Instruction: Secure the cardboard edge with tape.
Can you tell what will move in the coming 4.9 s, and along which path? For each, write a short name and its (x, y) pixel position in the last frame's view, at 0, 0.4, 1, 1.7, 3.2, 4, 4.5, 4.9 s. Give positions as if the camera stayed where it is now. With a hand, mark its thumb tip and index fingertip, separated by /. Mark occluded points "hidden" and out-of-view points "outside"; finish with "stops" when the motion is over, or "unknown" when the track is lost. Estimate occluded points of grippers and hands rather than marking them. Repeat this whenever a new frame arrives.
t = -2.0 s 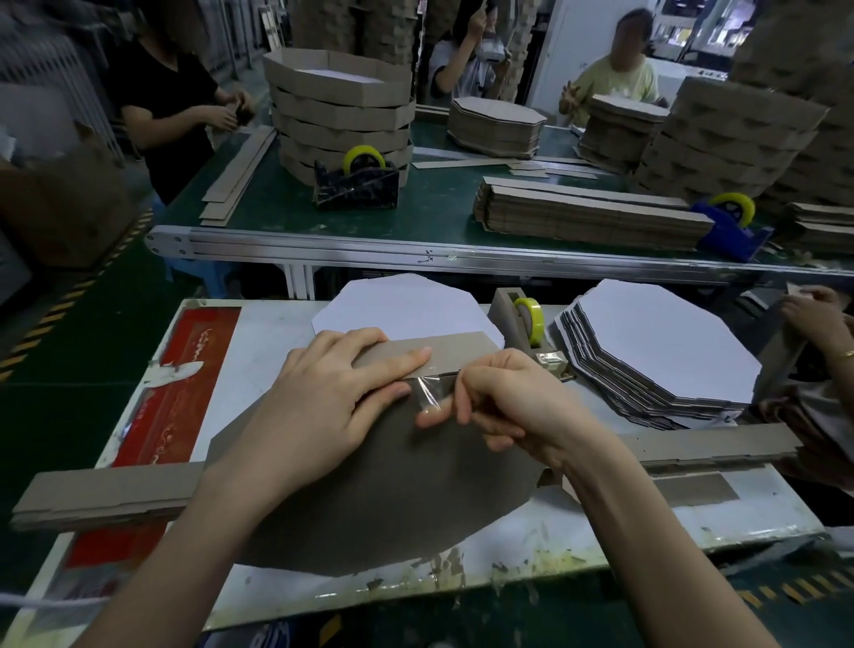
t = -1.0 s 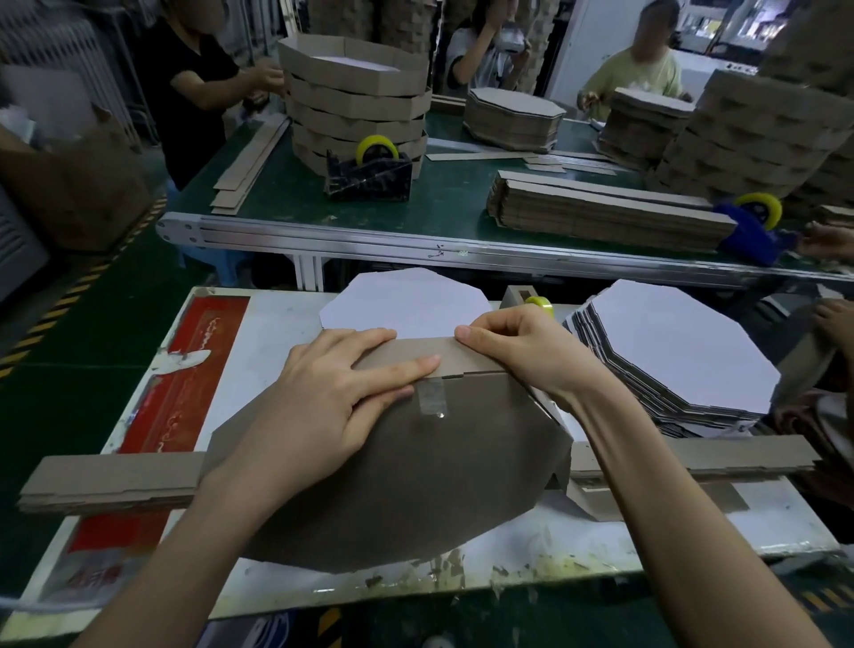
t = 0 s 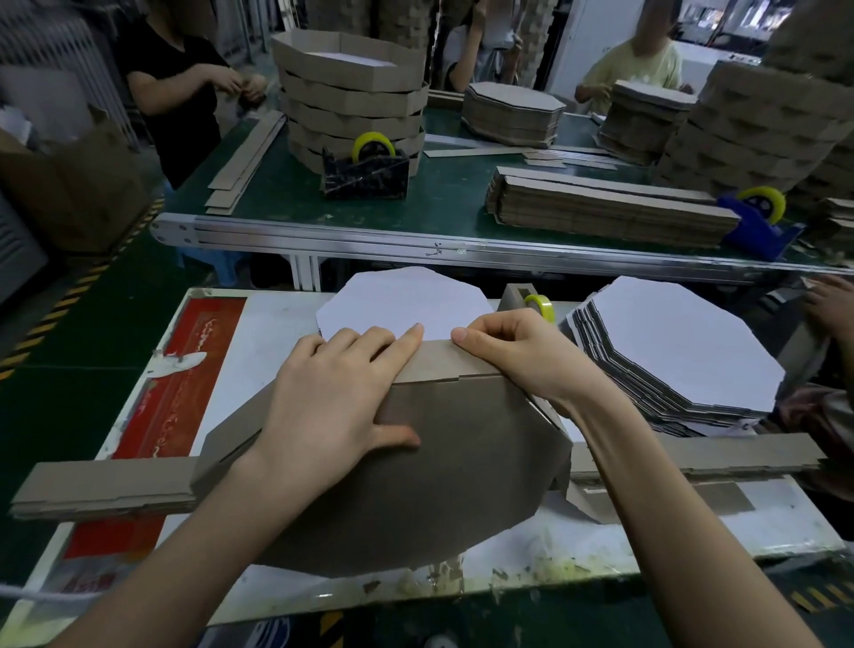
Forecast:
octagonal cardboard tray with side strip: (390, 460) (390, 463) (402, 478) (386, 496) (390, 493) (376, 528) (382, 507) (389, 479)
left hand: (435, 429)/(424, 308) (517, 405)/(470, 304) (388, 437)/(365, 349) (340, 454)/(325, 368) (395, 463)/(374, 361) (398, 493)/(364, 407) (417, 463)/(369, 389) (415, 419)/(378, 356)
right hand: (449, 329)/(462, 362) (479, 332)/(486, 378) (421, 363)/(443, 388) (379, 379)/(405, 401) (394, 377)/(409, 394) (433, 436)/(446, 430) (462, 382)/(461, 390) (450, 371)/(454, 380)

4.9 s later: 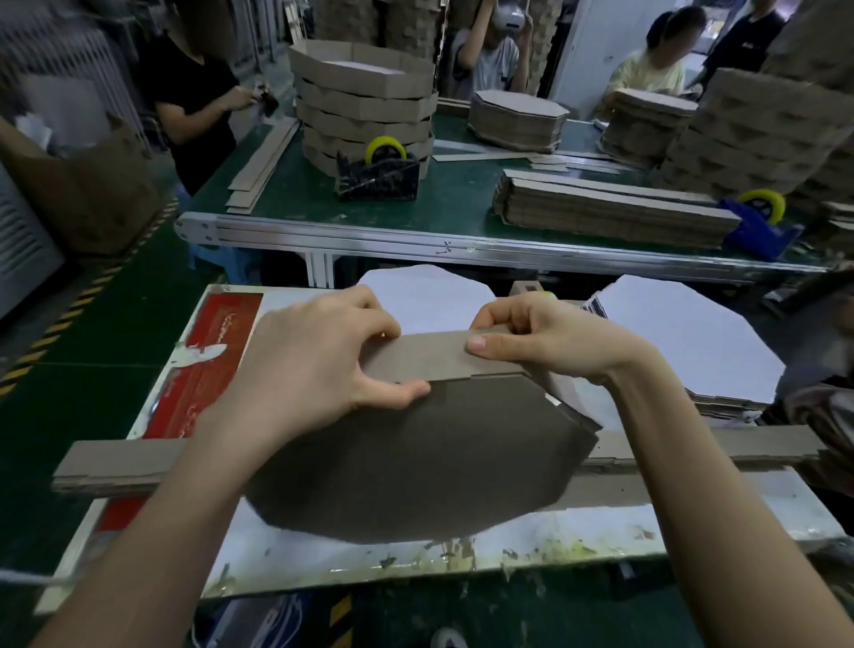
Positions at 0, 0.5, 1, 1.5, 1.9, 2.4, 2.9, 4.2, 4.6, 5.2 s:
octagonal cardboard tray with side strip: (414, 441) (425, 438) (418, 431) (419, 432) (424, 430) (424, 429) (422, 429) (456, 423) (496, 408) (509, 397)
left hand: (440, 383)/(402, 334) (445, 412)/(408, 299) (428, 399)/(410, 319) (429, 390)/(413, 316) (450, 380)/(446, 327) (479, 369)/(472, 340) (463, 368)/(475, 348) (506, 360)/(479, 327) (546, 337)/(507, 312) (553, 329)/(506, 310)
right hand: (469, 343)/(471, 355) (464, 356)/(475, 355) (449, 330)/(454, 349) (457, 338)/(463, 356) (466, 341)/(467, 354) (465, 341)/(468, 357) (461, 336)/(460, 353) (546, 302)/(541, 312) (557, 345)/(566, 352) (563, 352)/(562, 356)

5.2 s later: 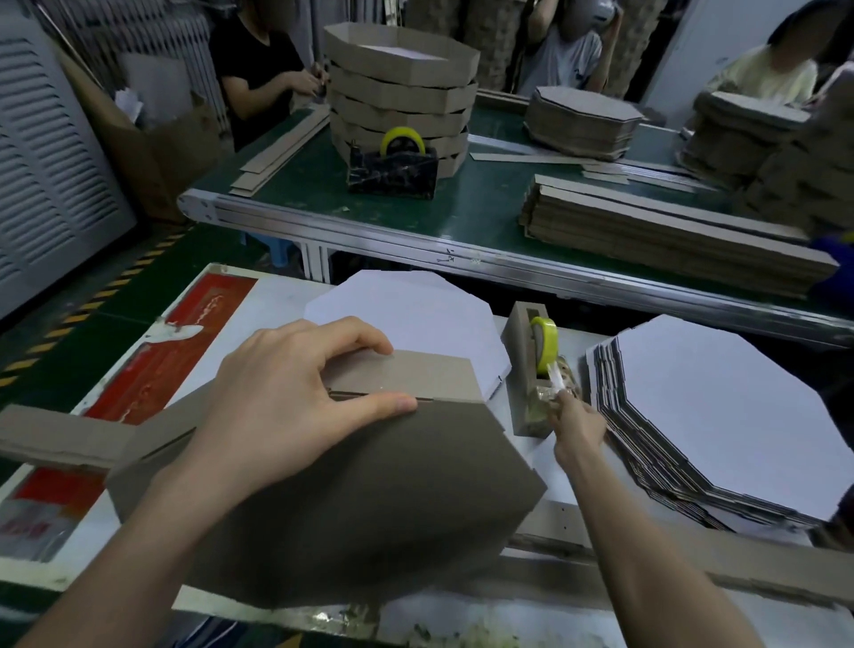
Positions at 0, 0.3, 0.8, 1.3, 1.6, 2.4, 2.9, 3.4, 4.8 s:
octagonal cardboard tray with side strip: (340, 481) (332, 482) (304, 490) (296, 488) (250, 503) (224, 547) (237, 561) (244, 557) (282, 549)
piece of clear tape: hidden (562, 409) (570, 411) (458, 327) (359, 278) (327, 465) (316, 485) (334, 474) hidden
left hand: (416, 397)/(396, 353) (401, 402)/(383, 364) (347, 415)/(347, 373) (327, 437)/(345, 381) (323, 444)/(316, 360) (298, 467)/(307, 398) (291, 459)/(330, 406) (334, 438)/(363, 396) (407, 534)/(399, 319)
right hand: (554, 399)/(553, 403) (556, 416)/(552, 422) (565, 424)/(563, 429) (460, 319)/(457, 321) (363, 287)/(356, 257) (361, 462)/(294, 456) (355, 499)/(298, 485) (351, 496)/(294, 506) (413, 388)/(392, 445)

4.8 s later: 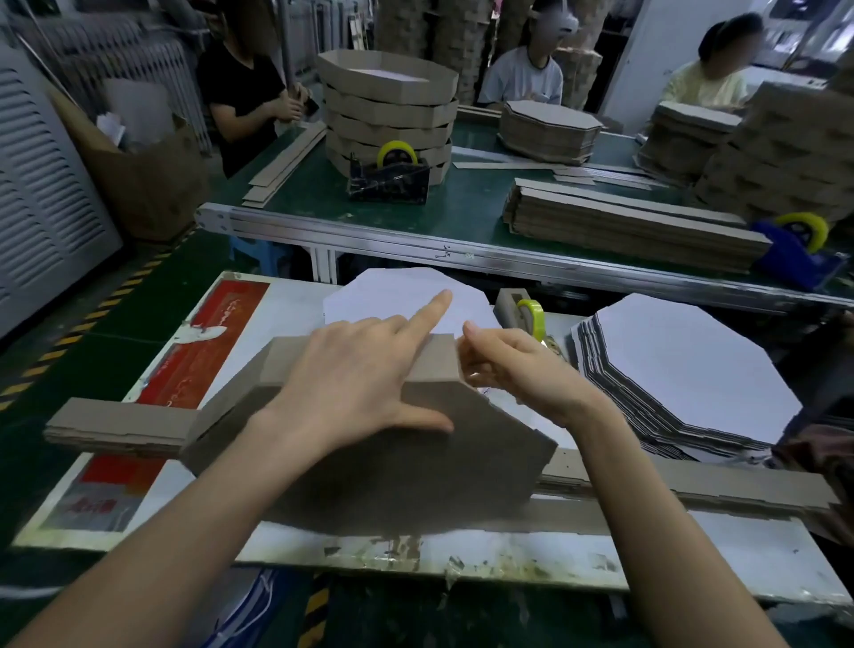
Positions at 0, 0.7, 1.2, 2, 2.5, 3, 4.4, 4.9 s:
octagonal cardboard tray with side strip: (376, 441) (331, 444) (328, 442) (339, 422) (413, 390) (424, 380) (344, 438) (326, 464)
piece of clear tape: hidden hidden hidden hidden hidden (546, 341) (387, 271) (360, 360)
left hand: (468, 417)/(449, 272) (306, 424)/(278, 300) (343, 392)/(360, 327) (383, 375)/(409, 337) (450, 336)/(465, 318) (462, 328)/(474, 312) (370, 379)/(381, 352) (352, 386)/(327, 338)
right hand: (459, 323)/(442, 371) (391, 336)/(422, 362) (400, 345)/(401, 361) (528, 329)/(525, 344) (539, 359)/(549, 357) (547, 350)/(550, 355) (406, 276)/(385, 268) (395, 350)/(351, 348)

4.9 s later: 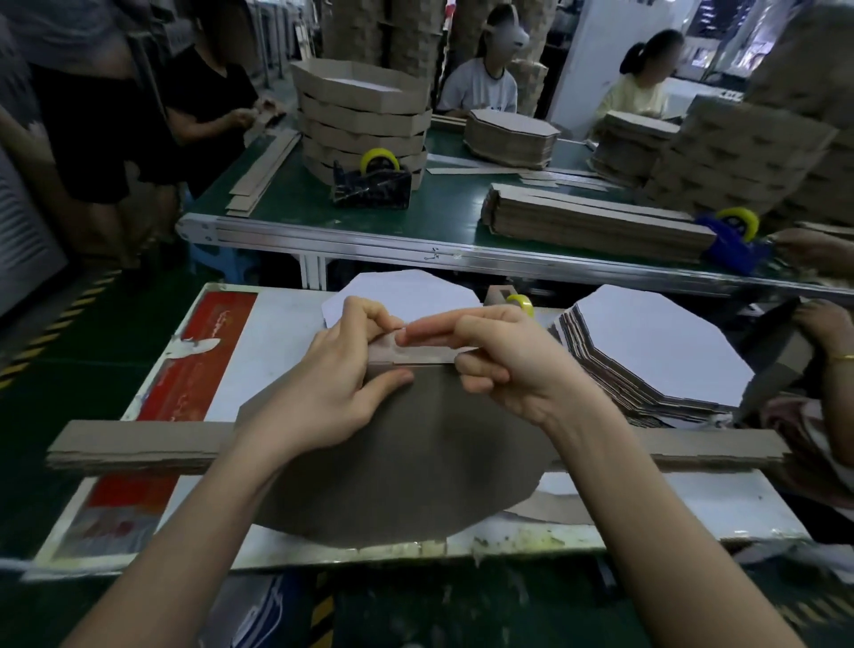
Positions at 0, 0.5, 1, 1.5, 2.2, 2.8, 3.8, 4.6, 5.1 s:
octagonal cardboard tray with side strip: (398, 448) (392, 447) (394, 446) (393, 444) (397, 439) (397, 436) (397, 432) (411, 423) (409, 419)
piece of clear tape: (420, 350) (434, 377) (436, 384) (435, 387) (428, 374) hidden hidden hidden hidden
left hand: (412, 375)/(387, 332) (410, 375)/(417, 341) (407, 377)/(407, 301) (399, 366)/(425, 332) (401, 366)/(427, 330) (441, 346)/(434, 336) (495, 401)/(471, 301) (388, 406)/(356, 332) (424, 373)/(399, 297)
right hand: (450, 339)/(414, 339) (466, 378)/(427, 373) (465, 388)/(426, 381) (456, 384)/(419, 384) (505, 305)/(479, 316) (445, 322)/(455, 350) (485, 324)/(469, 369) (463, 325)/(458, 334) (448, 323)/(449, 332)

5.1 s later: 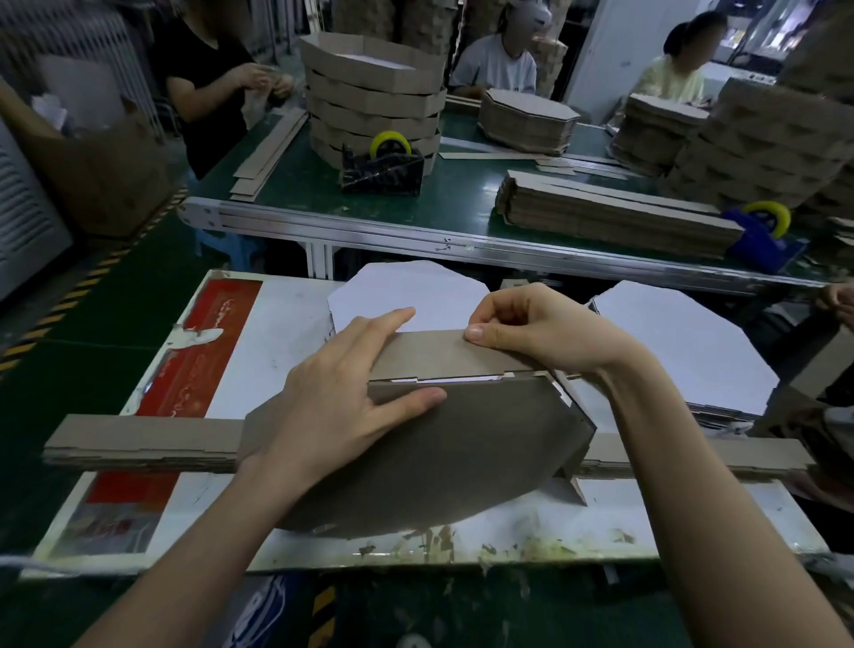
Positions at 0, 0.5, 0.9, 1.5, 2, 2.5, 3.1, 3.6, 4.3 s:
octagonal cardboard tray with side strip: (420, 437) (416, 435) (417, 437) (429, 442) (466, 407) (483, 378) (487, 385) (473, 392) (477, 384)
left hand: (440, 391)/(413, 303) (431, 384)/(422, 325) (430, 385)/(431, 332) (469, 385)/(486, 363) (503, 349)/(513, 330) (496, 319)/(509, 309) (503, 324)/(513, 313) (477, 332)/(488, 318) (495, 320)/(502, 311)
right hand: (464, 331)/(465, 340) (464, 334)/(461, 343) (460, 340)/(460, 352) (476, 345)/(476, 354) (552, 329)/(550, 338) (535, 347)/(552, 345) (552, 366)/(557, 376) (554, 368)/(561, 376) (543, 379)/(548, 385)

